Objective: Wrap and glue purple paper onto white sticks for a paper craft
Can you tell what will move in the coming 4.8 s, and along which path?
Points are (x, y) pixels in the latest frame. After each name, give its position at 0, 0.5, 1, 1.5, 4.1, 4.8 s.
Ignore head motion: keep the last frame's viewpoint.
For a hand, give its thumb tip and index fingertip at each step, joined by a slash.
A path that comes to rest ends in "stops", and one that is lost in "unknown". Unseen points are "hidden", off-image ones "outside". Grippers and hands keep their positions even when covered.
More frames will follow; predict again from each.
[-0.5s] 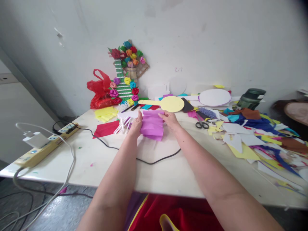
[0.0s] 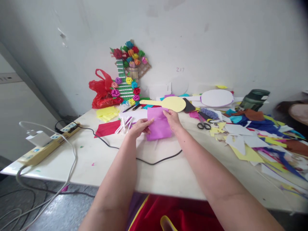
purple crepe paper sheet: (159, 124) (158, 125) (161, 122) (161, 129) hidden (159, 138)
white stick: hidden hidden hidden hidden (130, 113) (150, 116)
left hand: (154, 121)/(152, 125) (144, 114)/(143, 117) (139, 111)/(139, 118) (158, 130)/(158, 132) unknown
right hand: (163, 111)/(164, 114) (162, 114)/(161, 115) (167, 111)/(165, 109) (175, 105)/(174, 105) (139, 114)/(138, 114) (162, 109)/(161, 112)

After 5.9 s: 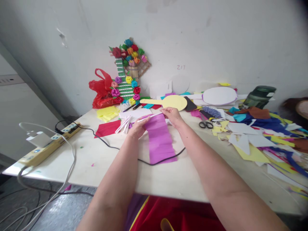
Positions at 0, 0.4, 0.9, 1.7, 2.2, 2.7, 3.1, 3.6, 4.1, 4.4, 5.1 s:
right hand: (161, 111)/(160, 111) (161, 111)/(161, 111) (159, 114)/(159, 116) (159, 117)/(156, 114) (159, 116)/(156, 115) (159, 117)/(156, 115) (159, 110)/(157, 114) (156, 118)/(155, 116) stops

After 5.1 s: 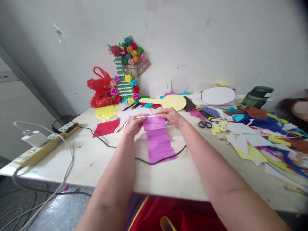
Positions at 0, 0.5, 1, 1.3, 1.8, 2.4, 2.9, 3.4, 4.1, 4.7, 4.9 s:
right hand: (157, 116)/(155, 114) (158, 116)/(156, 115) (158, 116)/(155, 115) (158, 116)/(156, 115) (159, 116)/(157, 115) (160, 117)/(158, 115) (160, 116)/(159, 115) (160, 114)/(160, 116) (160, 119)/(159, 121) (159, 117)/(158, 120) (159, 116)/(157, 117)

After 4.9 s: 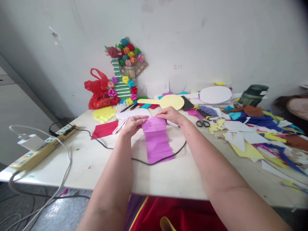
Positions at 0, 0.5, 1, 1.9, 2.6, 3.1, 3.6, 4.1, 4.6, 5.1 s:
white stick: (152, 118) (151, 118) (152, 118) (152, 119) (152, 119) (152, 119) (153, 120) (153, 120) (153, 121) (149, 126)
left hand: (146, 121)/(148, 117) (147, 121)/(148, 117) (147, 122)/(148, 118) (148, 121)/(149, 118) (148, 122)/(149, 118) (148, 122)/(149, 118) (149, 123)/(151, 118) (150, 124)/(151, 119) (151, 125)/(152, 120) (152, 126)/(152, 123)
right hand: (157, 117)/(155, 118) (158, 117)/(156, 115) (159, 118)/(156, 116) (159, 119)/(156, 117) (159, 119)/(156, 117) (157, 118)/(155, 117) (158, 121)/(156, 123) (159, 120)/(155, 119) (160, 121)/(156, 119) (157, 124)/(153, 123)

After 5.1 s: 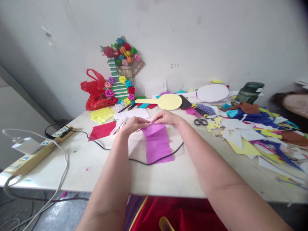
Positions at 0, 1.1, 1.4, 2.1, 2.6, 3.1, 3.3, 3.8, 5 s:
purple crepe paper sheet: (157, 142) (160, 138) (160, 138) (161, 138) (161, 138) (161, 138) (161, 138) (154, 128) (146, 120)
white stick: (147, 126) (149, 122) (149, 120) (150, 118) (150, 119) (150, 120) (150, 119) (138, 117) (138, 120)
left hand: (150, 126)/(150, 123) (150, 124)/(150, 124) (151, 123)/(150, 123) (149, 120)/(149, 118) (151, 122)/(151, 120) (152, 122)/(150, 124) (152, 121)/(150, 123) (142, 116)/(141, 117) (142, 118)/(140, 119)
right hand: (155, 124)/(151, 122) (153, 120)/(153, 120) (153, 119)/(153, 119) (153, 117)/(154, 117) (153, 118)/(153, 117) (152, 118)/(152, 119) (152, 115)/(154, 118) (155, 127)/(152, 124) (169, 114)/(168, 108)

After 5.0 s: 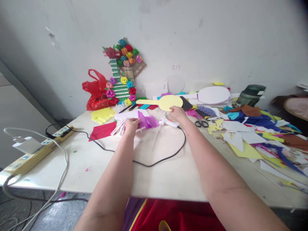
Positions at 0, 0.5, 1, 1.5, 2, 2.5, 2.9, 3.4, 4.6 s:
white stick: (139, 121) (139, 121) (140, 120) (146, 123) (148, 124) (148, 124) (147, 123) (145, 123) (143, 121)
white hot glue gun: (168, 123) (165, 121) (165, 108) (166, 104) (162, 104) (162, 105) (162, 106) (165, 105) (163, 109)
left hand: (143, 119)/(140, 120) (142, 118)/(141, 120) (142, 117)/(141, 120) (150, 120)/(148, 124) (152, 120)/(149, 124) (154, 121)/(150, 124) (152, 121)/(150, 123) (148, 119)/(147, 122) (145, 118)/(145, 119)
right hand: (170, 115)/(169, 109) (169, 125)/(169, 119) (167, 114)/(168, 113) (157, 110)/(159, 108) (155, 114)/(156, 110) (155, 114)/(157, 110) (156, 115)/(157, 111) (160, 109)/(161, 111) (159, 112)/(162, 119)

